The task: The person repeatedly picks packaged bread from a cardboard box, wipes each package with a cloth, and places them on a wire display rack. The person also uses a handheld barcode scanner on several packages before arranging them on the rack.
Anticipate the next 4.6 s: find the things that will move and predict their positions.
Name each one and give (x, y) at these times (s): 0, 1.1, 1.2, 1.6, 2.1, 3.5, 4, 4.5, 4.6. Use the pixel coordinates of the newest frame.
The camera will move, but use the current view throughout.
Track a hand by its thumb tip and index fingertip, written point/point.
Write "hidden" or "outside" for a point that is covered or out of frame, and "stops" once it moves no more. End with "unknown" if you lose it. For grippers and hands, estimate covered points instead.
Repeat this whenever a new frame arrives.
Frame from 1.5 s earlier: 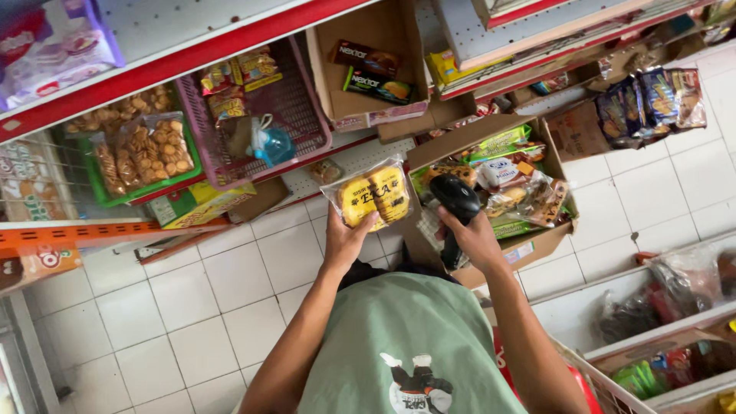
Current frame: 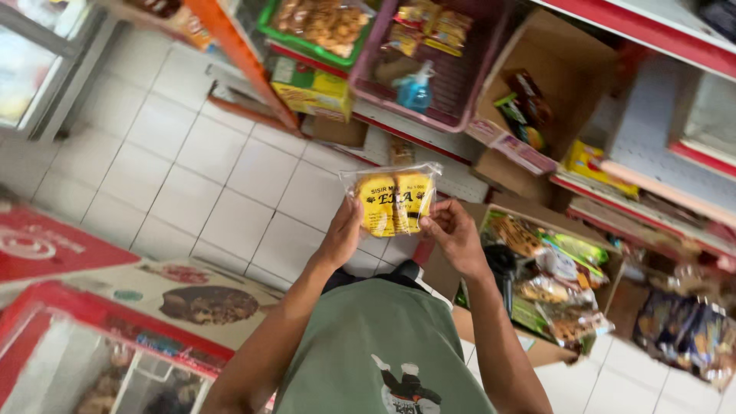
yellow EKA Sisir Mini bread pack: (393, 201) outside outside outside outside hidden hidden hidden hidden
left hand: (361, 202)/(370, 184) outside outside outside outside (250, 181)/(254, 162) (455, 251)/(471, 270) (500, 303)/(506, 283) (502, 305)/(510, 283)
right hand: (424, 219)/(428, 212) outside outside outside outside (269, 156)/(268, 155) (491, 272)/(521, 258) (518, 288)/(536, 276) (522, 286)/(537, 280)

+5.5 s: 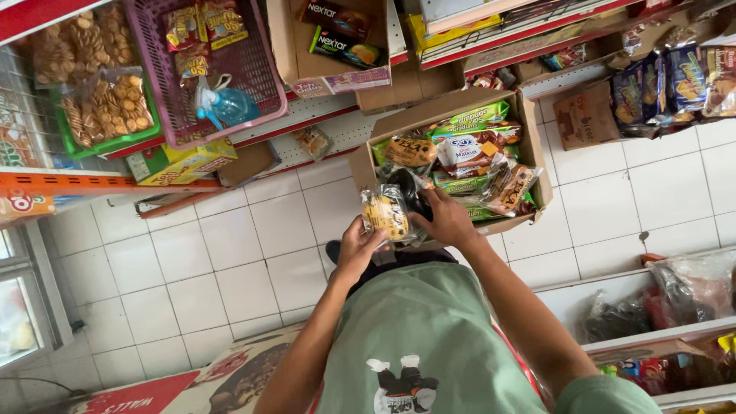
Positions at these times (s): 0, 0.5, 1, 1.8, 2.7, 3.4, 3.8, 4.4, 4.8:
black handheld barcode scanner: (411, 190) (444, 177) (432, 182) (424, 200) stops
checkered gray-green cloth: (397, 184) (417, 201) (382, 212) (396, 208) (454, 205) (404, 384) outside outside outside
pale yellow EKA Pisang Coklat bun pack: (385, 214) (396, 206) (348, 208) (358, 200) (387, 186) (465, 333) outside outside outside
left hand: (383, 230)/(380, 216) (386, 214)/(388, 208) (333, 221)/(346, 213) (341, 213)/(354, 202) (362, 191)/(383, 179) (434, 330)/(482, 302) outside outside outside
right hand: (413, 213)/(424, 189) (444, 195)/(449, 190) (438, 202)/(446, 181) (394, 204)/(390, 199) (437, 218)/(456, 210) (428, 379)/outside outside outside outside

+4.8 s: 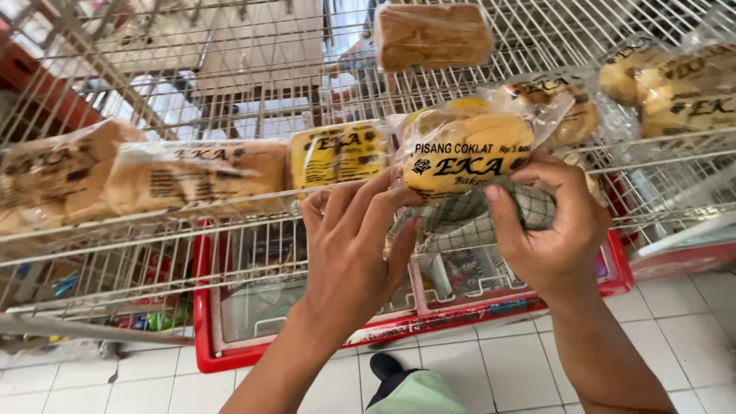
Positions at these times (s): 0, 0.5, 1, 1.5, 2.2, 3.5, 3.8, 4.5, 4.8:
checkered gray-green cloth: (477, 215) (595, 178) (613, 180) (518, 279) outside outside outside outside outside
pale yellow EKA Pisang Coklat bun pack: (469, 153) (619, 83) (573, 123) (582, 115) stops
left hand: (415, 223)/(409, 192) (565, 188)/(564, 109) (580, 187)/(545, 155) (503, 291)/(504, 230) outside outside outside outside outside
right hand: (491, 186)/(523, 173) (609, 141)/(662, 115) (611, 139)/(620, 125) (553, 262)/(533, 245) outside outside outside outside outside

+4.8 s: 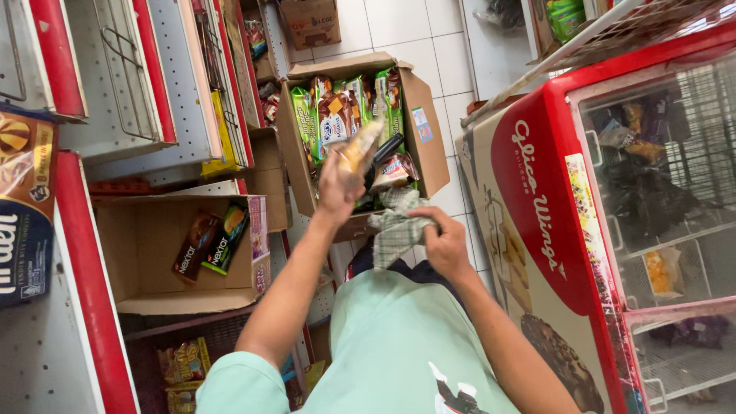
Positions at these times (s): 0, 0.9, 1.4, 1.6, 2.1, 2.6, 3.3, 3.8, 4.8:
checkered gray-green cloth: (398, 227) (503, 285) outside outside outside outside outside outside (524, 275)
golden brown EKA Pisang Coklat bun pack: (360, 147) (508, 230) outside outside outside outside outside outside hidden
left hand: (334, 153)/(348, 150) (468, 210)/(475, 186) (703, 319)/(717, 304) outside outside outside outside outside (501, 260)/(513, 249)
right hand: (432, 231)/(414, 219) (522, 252)/(518, 248) (701, 402)/outside outside outside outside outside outside (537, 287)/(551, 271)

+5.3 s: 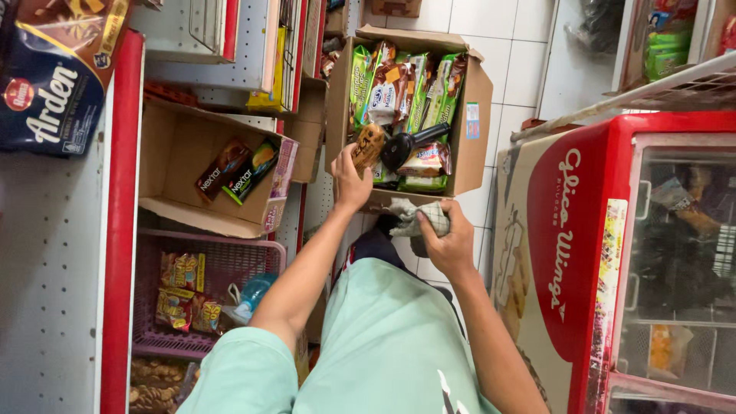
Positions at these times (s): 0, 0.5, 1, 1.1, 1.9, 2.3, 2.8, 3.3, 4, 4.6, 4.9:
black handheld barcode scanner: (408, 145) (408, 145) (408, 145) (408, 145) (408, 145) (408, 145) (408, 145) (406, 134) (408, 157) (476, 218) (491, 226)
checkered gray-green cloth: (419, 217) (420, 207) (418, 154) (409, 151) (407, 187) (429, 155) (433, 176) (424, 188) stops
oblong brown EKA Pisang Coklat bun pack: (368, 146) (365, 139) (389, 157) (392, 173) (374, 158) (340, 149) (400, 181) (421, 175) (419, 176) (427, 178) (430, 149)
left hand: (367, 166)/(354, 140) (372, 153)/(353, 136) (386, 152)/(388, 140) (394, 151)/(399, 141) (375, 150)/(392, 157) (343, 137)/(355, 139) (391, 156)/(400, 168) (405, 148)/(379, 125) (390, 168)/(393, 137) (427, 199)/(438, 152) (427, 166)/(436, 133)
right hand: (420, 215)/(431, 209) (417, 202)/(435, 179) (426, 169)/(425, 133) (418, 174)/(409, 138) (406, 219)/(384, 192) (443, 179)/(439, 151) (407, 189)/(416, 170) (420, 193)/(436, 166) (482, 173)/(452, 167) (465, 223)/(467, 219) (468, 227)/(472, 225)

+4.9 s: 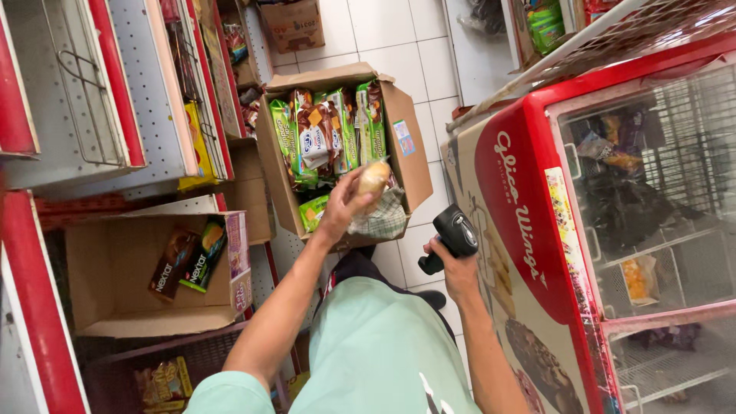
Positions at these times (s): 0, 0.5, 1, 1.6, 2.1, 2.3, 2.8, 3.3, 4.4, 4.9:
black handheld barcode scanner: (451, 236) (430, 229) (480, 216) (451, 224) (413, 211) (398, 211) (366, 180) (399, 182) hidden hidden
oblong brown EKA Pisang Coklat bun pack: (371, 182) (369, 171) (425, 180) (384, 174) (362, 179) (350, 177) (325, 190) (507, 220) outside outside
left hand: (373, 200)/(372, 165) (355, 174)/(366, 157) (408, 182)/(423, 169) (366, 187)/(370, 165) (340, 190)/(350, 173) (319, 191)/(333, 172) (294, 201)/(317, 186) (481, 213)/(493, 210) outside outside
right hand: (431, 241)/(435, 237) (414, 236)/(420, 221) (443, 221)/(455, 211) (432, 228)/(435, 218) (405, 216)/(408, 206) (401, 211)/(396, 210) (373, 207)/(383, 178) (523, 256)/(538, 237) outside outside

